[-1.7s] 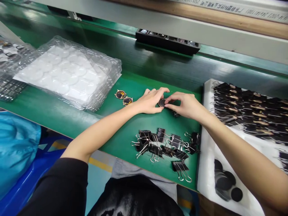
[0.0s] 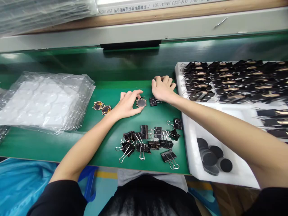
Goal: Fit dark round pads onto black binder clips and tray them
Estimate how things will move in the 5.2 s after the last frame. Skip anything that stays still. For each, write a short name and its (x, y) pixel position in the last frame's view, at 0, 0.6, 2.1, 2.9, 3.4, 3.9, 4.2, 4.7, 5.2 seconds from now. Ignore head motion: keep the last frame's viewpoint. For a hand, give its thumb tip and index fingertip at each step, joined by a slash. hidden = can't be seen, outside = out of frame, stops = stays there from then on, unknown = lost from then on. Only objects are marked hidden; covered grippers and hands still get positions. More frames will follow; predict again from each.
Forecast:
gold watch case: (141, 103) (147, 101) (138, 101) (143, 103) (147, 102) (148, 101) (148, 101) (142, 102) outside
dark round pad: (141, 103) (147, 101) (138, 101) (143, 103) (147, 102) (148, 101) (148, 101) (142, 101) outside
black binder clip: (154, 102) (153, 102) hidden (138, 103) (141, 102) (143, 102) (143, 101) (137, 102) (283, 116)
black binder clip: (177, 124) (177, 124) (156, 102) (155, 102) (156, 101) (156, 100) (155, 99) (149, 100) outside
left hand: (142, 108)/(143, 94) (148, 106)/(148, 92) (137, 107)/(142, 94) (141, 107)/(140, 100) (144, 107)/(142, 100) (146, 106)/(144, 99) (146, 106)/(145, 99) (138, 92)/(136, 105) (133, 86)/(137, 92)
right hand: (153, 80)/(154, 81) (157, 84)/(159, 78) (160, 99)/(160, 103) (155, 84)/(156, 81) (157, 84)/(158, 81) (157, 84)/(158, 82) (157, 82)/(158, 83) (144, 106)/(142, 97) outside

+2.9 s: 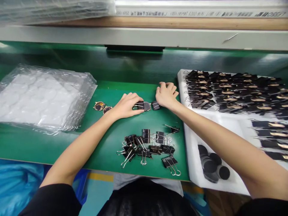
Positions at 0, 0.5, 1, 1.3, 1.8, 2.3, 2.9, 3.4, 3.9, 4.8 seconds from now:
gold watch case: (146, 106) (150, 106) (151, 105) (151, 105) (145, 106) outside outside hidden hidden hidden
dark round pad: (146, 106) (150, 105) (151, 105) (151, 105) (145, 104) outside outside hidden hidden hidden
black binder clip: (140, 106) (144, 105) (146, 105) (146, 105) (141, 106) outside outside hidden hidden hidden
black binder clip: (156, 106) (157, 105) (157, 104) (157, 103) (152, 104) outside outside hidden hidden hidden
left hand: (144, 111)/(143, 103) (147, 110)/(145, 103) (149, 109)/(147, 103) (148, 110)/(148, 102) (143, 95)/(139, 108) (140, 89)/(141, 95) (144, 91)/(146, 96) (145, 95)/(145, 98) (146, 105)/(146, 107) (117, 115)/(112, 109)
right hand: (158, 88)/(159, 85) (160, 89)/(161, 85) (160, 88)/(161, 86) (160, 86)/(160, 87) (147, 110)/(145, 101) outside outside outside (171, 137)/(168, 131) (199, 120)/(190, 110)

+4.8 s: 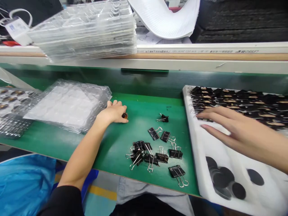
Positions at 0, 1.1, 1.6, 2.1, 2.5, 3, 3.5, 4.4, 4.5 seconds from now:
gold watch case: (124, 115) (148, 113) (147, 114) (148, 114) stops
dark round pad: hidden (217, 153) (147, 113) (149, 114) stops
black binder clip: (164, 118) (164, 118) (164, 118) (164, 118) (164, 118) (163, 109) (167, 113) (161, 115) (160, 115)
left hand: (127, 121)/(124, 116) (151, 116)/(150, 107) (148, 118)/(149, 105) (151, 118)/(152, 105) (153, 118)/(149, 108) (150, 116)/(148, 112) stops
right hand: (203, 128)/(195, 120) (213, 146)/(208, 148) (151, 116)/(146, 119) (158, 115)/(151, 116) (160, 109)/(160, 106) (162, 111)/(162, 105) (157, 112)/(169, 110) (164, 90)/(161, 93) (161, 95)/(162, 96)

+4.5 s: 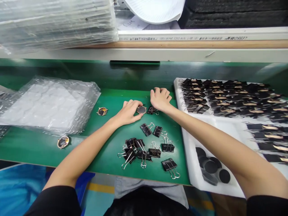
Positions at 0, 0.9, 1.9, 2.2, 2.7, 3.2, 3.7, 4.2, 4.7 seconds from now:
gold watch case: (141, 110) (147, 108) (141, 109) (141, 108) (145, 107) (148, 108) stops
dark round pad: (141, 109) (147, 107) (141, 109) (141, 108) (145, 107) (148, 108) stops
black binder clip: (152, 110) (153, 109) (140, 107) (136, 107) (139, 107) (142, 107) (143, 107) stops
black binder clip: (145, 129) (145, 129) (149, 119) (155, 109) stops
left hand: (142, 114)/(142, 108) (146, 112)/(147, 106) (144, 115)/(142, 104) (135, 111)/(140, 104) (142, 112)/(142, 103) (143, 112)/(143, 104) (145, 112)/(144, 104) (147, 112)/(146, 105) (147, 112)/(146, 105)
right hand: (152, 90)/(153, 90) (157, 91)/(157, 93) (152, 117)/(154, 119) (159, 107)/(162, 112) (153, 90)/(154, 92) (158, 95)/(160, 91) stops

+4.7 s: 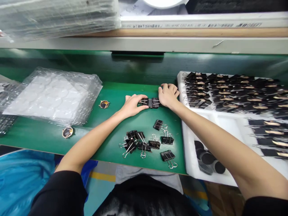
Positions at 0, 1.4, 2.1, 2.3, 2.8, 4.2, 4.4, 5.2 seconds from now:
gold watch case: (150, 103) (145, 106) outside outside outside hidden hidden outside
dark round pad: (150, 103) (144, 105) outside outside outside hidden hidden hidden
black binder clip: (145, 102) (138, 105) outside outside (272, 161) hidden hidden hidden
black binder clip: (155, 103) (151, 106) outside outside outside hidden hidden hidden
gold watch case: (68, 132) (68, 132) hidden hidden hidden (68, 135) (70, 135) (147, 110)
left hand: (147, 106)/(147, 100) (145, 111)/(143, 106) (141, 97)/(142, 96) (141, 97)/(142, 97) (141, 98)/(141, 98) (74, 136)/(64, 136) (74, 138)/(64, 136) (145, 114)/(152, 104)
right hand: (159, 87)/(161, 86) (146, 112)/(145, 106) outside outside outside unknown

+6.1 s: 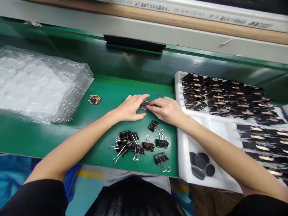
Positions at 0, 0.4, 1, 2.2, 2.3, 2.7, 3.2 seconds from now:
gold watch case: (145, 105) (143, 105) (142, 103) stops
dark round pad: (145, 105) (143, 104) (142, 103) stops
black binder clip: (153, 125) (153, 125) (153, 114) (148, 106) (148, 103) stops
left hand: (146, 114)/(150, 97) (144, 104)/(147, 97) (143, 107)/(145, 96) (141, 105)/(138, 96) (142, 105)/(138, 99) (141, 105)/(138, 99) (144, 106)/(140, 101)
right hand: (151, 109)/(147, 109) (155, 109)/(145, 107) (159, 114)/(168, 119) (146, 92)/(152, 98) (150, 90)/(154, 97) (150, 80)/(153, 89) (156, 89)/(156, 83)

